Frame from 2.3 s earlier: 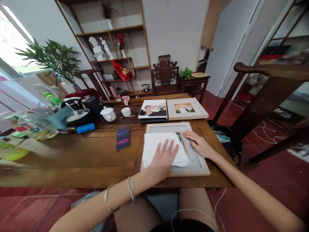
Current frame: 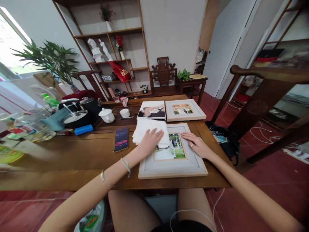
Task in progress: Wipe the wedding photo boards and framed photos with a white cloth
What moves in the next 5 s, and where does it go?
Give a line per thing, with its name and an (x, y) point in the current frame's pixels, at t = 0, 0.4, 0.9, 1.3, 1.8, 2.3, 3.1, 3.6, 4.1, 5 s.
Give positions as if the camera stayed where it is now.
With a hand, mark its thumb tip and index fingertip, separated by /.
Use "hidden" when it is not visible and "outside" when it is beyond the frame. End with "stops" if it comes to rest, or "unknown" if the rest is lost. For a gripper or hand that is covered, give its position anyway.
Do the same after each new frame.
white cloth: (151, 133) (149, 165) (147, 137) (142, 157) (143, 158) (145, 136) (144, 143) (144, 141) (144, 158) (147, 169)
left hand: (153, 139)/(164, 134) (154, 177)/(166, 160) (149, 146)/(158, 131) (142, 170)/(157, 151) (142, 172)/(158, 151) (145, 147)/(156, 132) (143, 155)/(155, 136) (144, 152)/(157, 138) (140, 175)/(160, 153) (141, 188)/(167, 165)

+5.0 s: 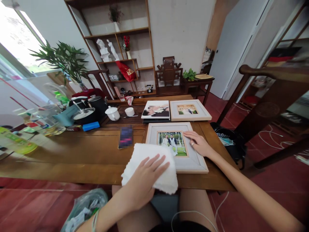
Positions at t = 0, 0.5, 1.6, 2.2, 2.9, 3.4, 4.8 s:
white cloth: (150, 167) (153, 149) (159, 154) (164, 142) (165, 133) (180, 163) (177, 149)
left hand: (144, 185)/(170, 165) (151, 163)/(166, 145) (158, 170)/(173, 150) (165, 154)/(177, 141) (166, 143)/(176, 130) (182, 177)/(196, 162) (185, 157)/(187, 146)

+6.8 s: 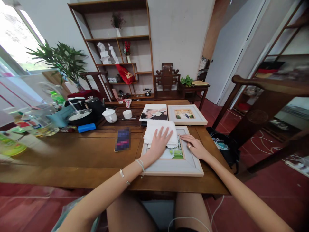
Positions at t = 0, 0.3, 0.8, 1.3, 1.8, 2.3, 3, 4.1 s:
white cloth: (161, 133) (161, 143) (153, 147) (149, 135) (147, 159) (150, 133) (147, 160) (150, 172)
left hand: (161, 142)/(173, 132) (165, 153)/(175, 142) (156, 155)/(166, 145) (152, 143)/(160, 134) (150, 173)/(161, 157) (152, 143)/(159, 130) (150, 169)/(161, 155) (152, 187)/(165, 166)

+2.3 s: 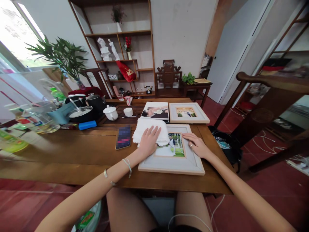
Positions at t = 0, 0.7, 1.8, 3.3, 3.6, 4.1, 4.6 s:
white cloth: (151, 131) (148, 159) (150, 170) (158, 162) (157, 149) (157, 149) (158, 155)
left hand: (153, 141)/(160, 128) (151, 168)/(162, 154) (153, 186)/(166, 165) (161, 174)/(170, 156) (161, 160)/(168, 144) (161, 159)/(168, 145) (161, 164)/(169, 150)

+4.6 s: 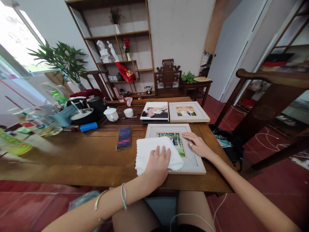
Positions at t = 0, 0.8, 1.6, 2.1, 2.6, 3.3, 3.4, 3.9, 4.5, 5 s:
white cloth: (158, 155) (160, 147) (162, 143) (162, 148) (162, 146) (161, 148) (161, 152) (161, 143) (176, 161) (168, 141)
left hand: (161, 164)/(169, 150) (165, 157)/(171, 144) (165, 154)/(173, 141) (165, 160)/(173, 146) (165, 158)/(173, 144) (165, 160)/(173, 146) (164, 163)/(174, 149) (162, 156)/(173, 142) (179, 174)/(189, 158) (169, 151)/(179, 138)

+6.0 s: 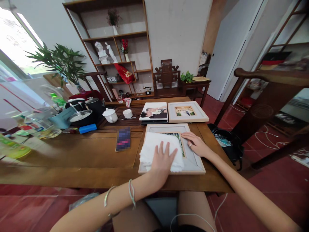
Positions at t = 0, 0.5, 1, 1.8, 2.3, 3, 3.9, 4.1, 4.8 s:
white cloth: (162, 151) (153, 134) (151, 168) (175, 127) (150, 134) (155, 146) (177, 160) (166, 144) (167, 158)
left hand: (167, 157)/(176, 150) (153, 142)/(165, 132) (147, 185)/(168, 162) (175, 134)/(185, 126) (154, 139)/(160, 131) (157, 157)/(167, 142) (184, 172)/(189, 154) (170, 154)/(177, 140) (173, 171)/(181, 155)

